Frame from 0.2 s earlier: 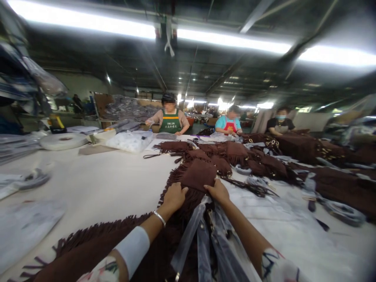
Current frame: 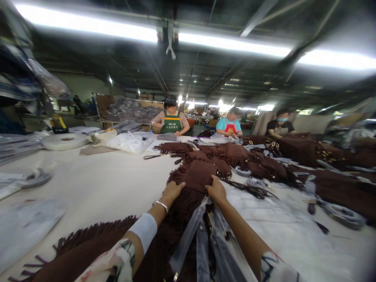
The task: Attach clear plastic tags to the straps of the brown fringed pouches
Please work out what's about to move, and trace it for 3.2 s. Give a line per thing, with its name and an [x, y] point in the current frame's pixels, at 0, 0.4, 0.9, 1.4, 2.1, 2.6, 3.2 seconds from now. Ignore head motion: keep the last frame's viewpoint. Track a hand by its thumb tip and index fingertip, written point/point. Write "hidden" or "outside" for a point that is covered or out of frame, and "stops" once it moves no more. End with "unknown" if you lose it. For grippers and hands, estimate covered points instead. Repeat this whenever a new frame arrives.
stack of brown fringed pouches with gold zippers: [91, 251] [91, 251] [91, 251] [91, 251] outside outside outside
brown fringed pouches with plastic-sleeved straps: [196, 177] [193, 183] [193, 184] [189, 185] [193, 186] stops
left hand: [185, 184]/[180, 187] [184, 195]/[175, 193] unknown
right hand: [206, 182]/[209, 177] [204, 188]/[208, 183] [205, 181]/[205, 179] [177, 190]/[177, 184] [147, 239]/[152, 233] [137, 241]/[145, 234] outside

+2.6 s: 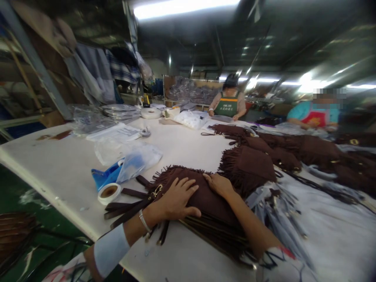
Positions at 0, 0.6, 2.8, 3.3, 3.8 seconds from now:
stack of brown fringed pouches with gold zippers: [200, 205] [183, 236] [179, 222] [181, 222] [178, 220]
left hand: [201, 212]/[200, 186] [196, 276]/[190, 230] unknown
right hand: [207, 182]/[211, 181] [188, 196]/[190, 194] [186, 191]/[189, 198] [183, 190]/[187, 193] [186, 187]/[189, 185]

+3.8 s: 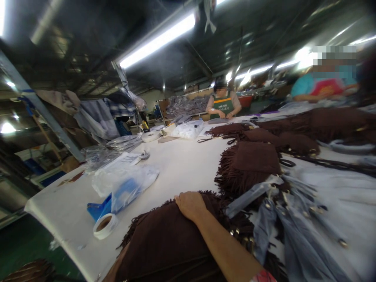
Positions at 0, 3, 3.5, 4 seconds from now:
stack of brown fringed pouches with gold zippers: [167, 244] [176, 235] stops
left hand: [141, 263]/[137, 231] outside unknown

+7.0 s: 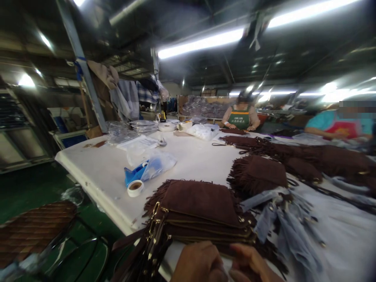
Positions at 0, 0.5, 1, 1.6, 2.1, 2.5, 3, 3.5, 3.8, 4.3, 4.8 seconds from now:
clear plastic sleeve tag: hidden [214, 265] outside [137, 255] outside outside outside outside outside outside outside
left hand: [219, 274]/[220, 272] [213, 255]/[215, 262] [164, 275]/outside [141, 254]/[138, 257] [153, 272]/[152, 279] outside outside outside outside outside [148, 260]/outside

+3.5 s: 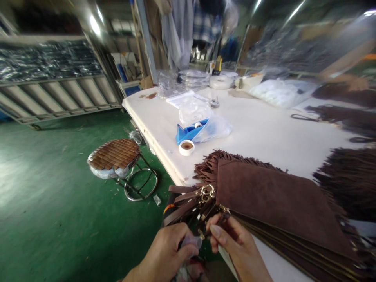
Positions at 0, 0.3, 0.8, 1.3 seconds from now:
clear plastic sleeve tag: [191, 247] [193, 248] [195, 250] [205, 253]
left hand: [194, 247]/[193, 249] [197, 248]/[195, 251] [198, 250]/[197, 252] [210, 233]/[212, 252]

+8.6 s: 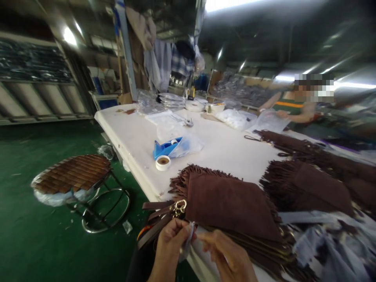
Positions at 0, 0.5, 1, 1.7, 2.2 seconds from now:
right hand: [206, 244]/[195, 238] [200, 234]/[185, 228] [198, 227]/[190, 222] [199, 227]/[195, 226] [197, 228]/[196, 230]

